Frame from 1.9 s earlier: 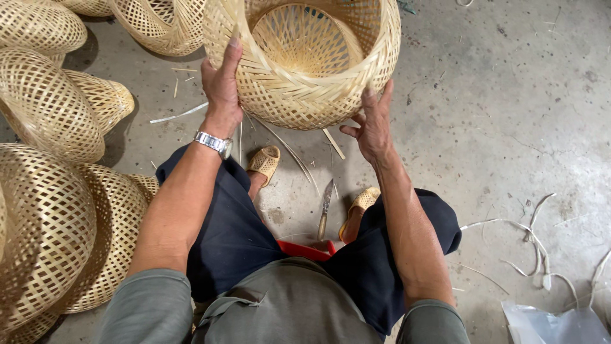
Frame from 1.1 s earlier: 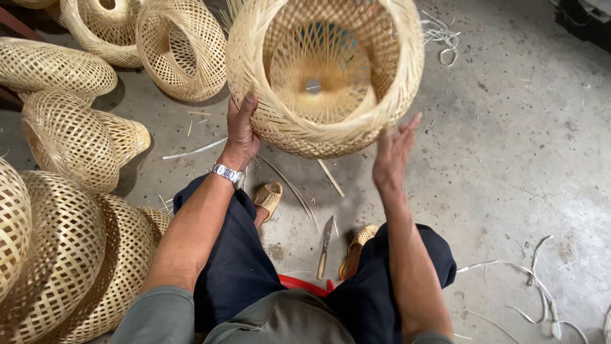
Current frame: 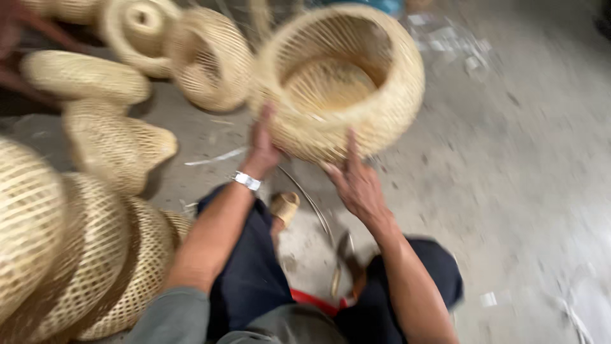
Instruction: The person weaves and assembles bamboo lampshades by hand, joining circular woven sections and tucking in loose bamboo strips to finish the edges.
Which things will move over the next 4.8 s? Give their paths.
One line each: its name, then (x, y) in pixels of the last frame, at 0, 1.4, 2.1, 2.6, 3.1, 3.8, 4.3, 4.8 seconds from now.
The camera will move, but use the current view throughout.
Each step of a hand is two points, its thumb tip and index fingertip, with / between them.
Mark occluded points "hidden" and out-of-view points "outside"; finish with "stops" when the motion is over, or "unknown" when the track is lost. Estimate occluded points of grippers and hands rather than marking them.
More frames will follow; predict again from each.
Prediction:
woven bamboo lampshade: (338, 82) (362, 98) (368, 115) (379, 123) (381, 121) stops
left hand: (271, 107)/(283, 97) (291, 109)/(293, 104) (294, 107)/(307, 108) (298, 112)/(312, 114) (297, 108)/(312, 106) (296, 108)/(310, 104) stops
right hand: (329, 168)/(357, 130) (350, 175)/(376, 136) (368, 175)/(388, 138) (454, 143)/(482, 131) (438, 139)/(474, 129) (438, 141)/(471, 129) (437, 141)/(470, 129) (433, 138)/(469, 126)

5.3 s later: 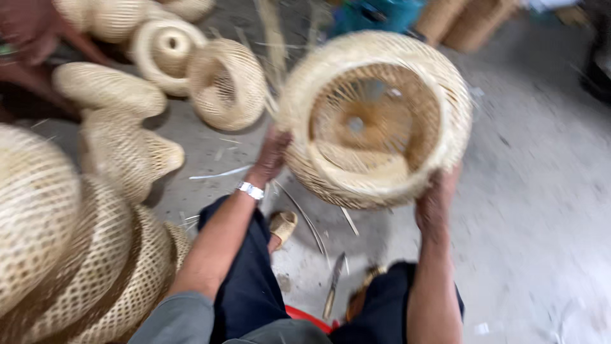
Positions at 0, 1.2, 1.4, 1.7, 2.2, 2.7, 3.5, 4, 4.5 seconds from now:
woven bamboo lampshade: (374, 120) (371, 144) (387, 148) (382, 166) (384, 170) (366, 160) (361, 140) (360, 139) (355, 140)
left hand: (290, 132)/(294, 116) (293, 127)/(294, 115) (299, 129)/(305, 119) (309, 134)/(312, 129) (312, 136)/(317, 129) (311, 135)/(313, 128) (306, 130)/(295, 122) (306, 130)/(290, 123) (303, 131)/(298, 118)
right hand: (447, 168)/(448, 142) (459, 160)/(432, 153) (454, 169)/(462, 148) (447, 170)/(450, 153) (451, 171)/(454, 157) (423, 176)/(444, 161) (318, 200)/(352, 166) (321, 201)/(357, 164) (371, 180)/(402, 155)

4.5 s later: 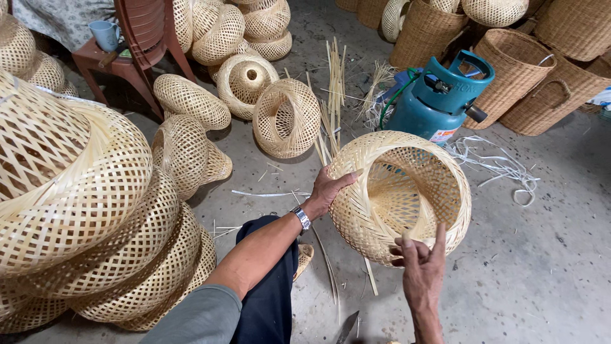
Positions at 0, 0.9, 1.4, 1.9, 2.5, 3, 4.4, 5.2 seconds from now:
woven bamboo lampshade: (400, 199) (399, 193) (400, 192) (401, 192) (401, 190) (400, 191) (398, 190) (412, 175)
left hand: (353, 177)/(350, 164) (351, 174)/(345, 166) (351, 173)/(344, 165) (351, 173)/(345, 163) (350, 172)/(345, 162) (350, 172)/(343, 161) (351, 173)/(344, 162) (376, 207)/(356, 146)
right hand: (408, 241)/(443, 226) (352, 250)/(394, 227) (355, 251)/(399, 226) (354, 250)/(399, 224) (353, 249)/(399, 224) (353, 251)/(399, 223) (356, 253)/(399, 224) (413, 226)/(420, 209)

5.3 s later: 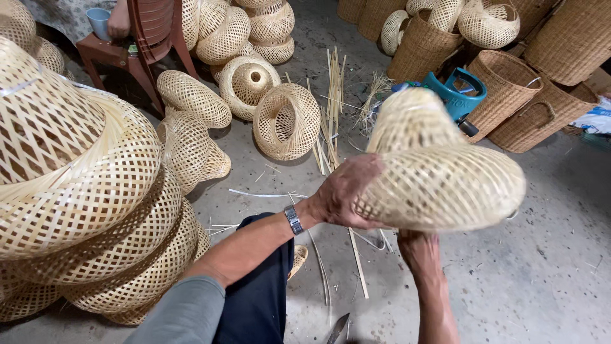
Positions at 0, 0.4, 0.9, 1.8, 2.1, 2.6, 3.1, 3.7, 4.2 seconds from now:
woven bamboo lampshade: (434, 170) (467, 199) (475, 168) (441, 170) (425, 193) (419, 210) (413, 202) (417, 210) (406, 206)
left hand: (381, 228)/(377, 167) (383, 260)/(397, 211) (391, 240)/(400, 186) (365, 185)/(351, 129) (355, 173)/(352, 157) (361, 172)/(372, 175) (354, 175)/(363, 161) (358, 181)/(360, 155) (354, 181)/(350, 151)
right hand: (404, 224)/(407, 216) (426, 208)/(432, 193) (438, 224)/(452, 198) (515, 269)/(533, 265) (511, 276)/(503, 249) (481, 258)/(487, 255) (500, 281)/(511, 271) (501, 270)/(500, 273) (519, 284)/(514, 282)

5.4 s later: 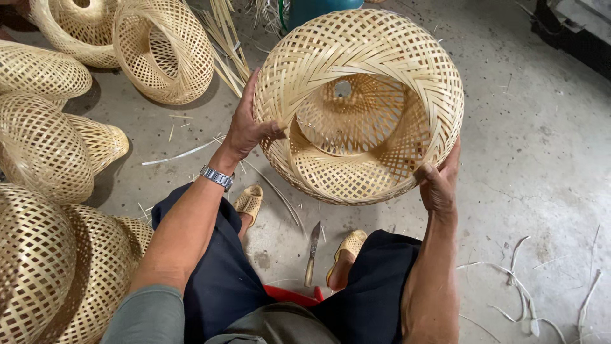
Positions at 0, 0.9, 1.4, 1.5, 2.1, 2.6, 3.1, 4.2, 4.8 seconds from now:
woven bamboo lampshade: (358, 106) (321, 210) (317, 225) (317, 226) (317, 227) (317, 228) (316, 228) (346, 183) (366, 136)
left hand: (279, 127)/(260, 69) (277, 155)/(279, 111) (291, 168)/(295, 128) (289, 170)/(294, 128) (291, 177)/(289, 125) (290, 178)/(290, 125) (299, 181)/(287, 123) (308, 141)/(287, 91) (316, 144)/(281, 70)
right hand: (425, 166)/(449, 121) (405, 294)/(409, 263) (322, 194)/(316, 118) (309, 202)/(298, 127) (310, 204)/(297, 140) (315, 187)/(297, 137) (312, 177)/(292, 138) (424, 264)/(442, 232) (448, 182)/(445, 150)

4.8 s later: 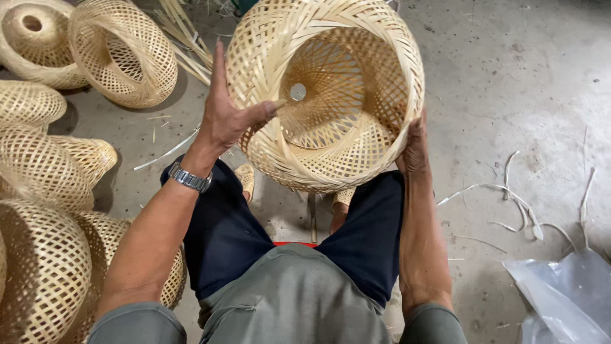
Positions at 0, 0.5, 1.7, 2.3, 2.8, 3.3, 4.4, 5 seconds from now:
woven bamboo lampshade: (325, 93) (319, 95) (321, 118) (324, 98) (328, 96) (327, 96) (299, 153) (285, 151)
left hand: (273, 112)/(220, 44) (261, 109)/(218, 67) (273, 122)/(246, 100) (238, 110)/(247, 95) (240, 123)/(264, 111) (242, 128)/(263, 116) (291, 167)/(304, 167) (295, 161)/(295, 138)
right hand: (417, 120)/(411, 89) (411, 112)/(423, 85) (359, 155)/(411, 121) (402, 143)/(390, 119) (413, 126)/(398, 104) (412, 132)/(402, 101) (342, 142)/(376, 115) (322, 200)/(330, 189)

